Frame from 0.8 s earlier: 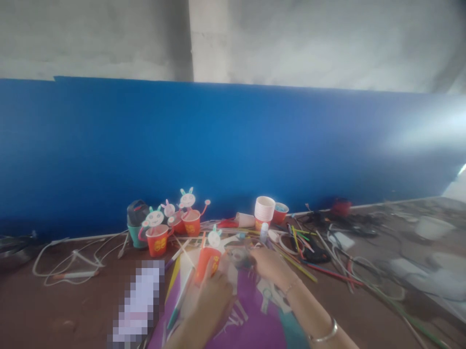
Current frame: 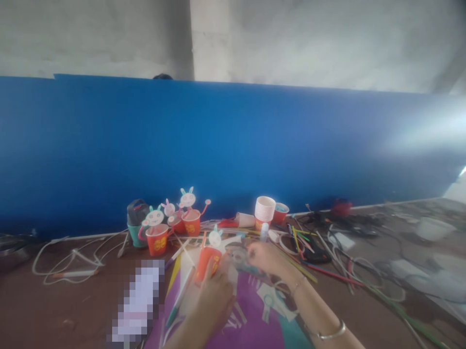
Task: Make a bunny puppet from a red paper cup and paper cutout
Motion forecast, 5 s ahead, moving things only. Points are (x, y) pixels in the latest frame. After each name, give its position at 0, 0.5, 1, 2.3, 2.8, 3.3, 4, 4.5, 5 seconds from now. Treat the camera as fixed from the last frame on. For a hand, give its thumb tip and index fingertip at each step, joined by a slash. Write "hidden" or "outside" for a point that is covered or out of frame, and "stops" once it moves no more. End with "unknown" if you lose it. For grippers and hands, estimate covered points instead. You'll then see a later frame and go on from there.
white marker with pink ends: (184, 337) (184, 337) (184, 337) (184, 337) (184, 337) (184, 337) (184, 337) (196, 308) (208, 280)
black-handled scissors: (248, 264) (248, 264) (248, 261) (267, 260) stops
left hand: (235, 297)/(232, 296) (231, 295)/(232, 292) (232, 290)/(232, 281) (227, 285)/(227, 284) (226, 290)/(231, 285) (223, 313)/(230, 296) (231, 311)/(232, 298) unknown
right hand: (252, 261)/(249, 264) (250, 252)/(246, 255) (248, 256)/(244, 258) (239, 272)/(238, 273) unknown

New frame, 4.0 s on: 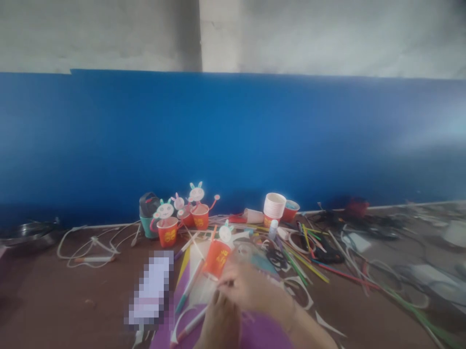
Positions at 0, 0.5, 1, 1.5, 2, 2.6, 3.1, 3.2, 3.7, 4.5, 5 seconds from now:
white marker with pink ends: (191, 327) (204, 302) (220, 272) (262, 251) (274, 253) (259, 258) (254, 268) stops

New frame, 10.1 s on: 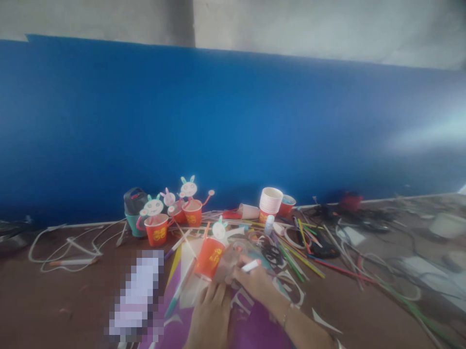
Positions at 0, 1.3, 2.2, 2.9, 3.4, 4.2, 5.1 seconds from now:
left hand: (230, 304)/(234, 288) (229, 303)/(233, 289) (229, 304)/(233, 289) (238, 309)/(242, 297) (241, 312)/(239, 289) (236, 306)/(234, 287) (236, 307)/(234, 287)
right hand: (236, 269)/(241, 274) (235, 271)/(239, 275) (236, 267)/(242, 271) (241, 260)/(247, 269) (240, 261)/(246, 268) (241, 266)/(246, 271) (239, 267)/(243, 272)

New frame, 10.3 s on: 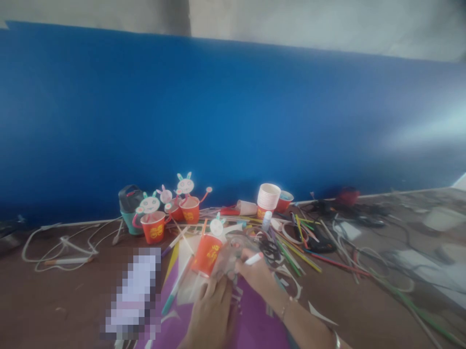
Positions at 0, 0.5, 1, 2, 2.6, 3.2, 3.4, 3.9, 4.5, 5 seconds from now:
left hand: (235, 302)/(234, 283) (235, 302)/(234, 283) (235, 301)/(233, 283) (235, 301)/(233, 282) (235, 302)/(234, 282) (235, 303)/(234, 282) (235, 302)/(233, 281) (234, 302)/(234, 282) (224, 305)/(228, 297) (224, 307)/(227, 290)
right hand: (239, 262)/(243, 266) (238, 264)/(243, 268) (238, 263)/(242, 267) (238, 265)/(242, 267) (237, 265)/(242, 268) (236, 264)/(242, 268) (237, 264)/(242, 267) (240, 260)/(246, 264) (233, 262)/(239, 267) (230, 266)/(236, 271)

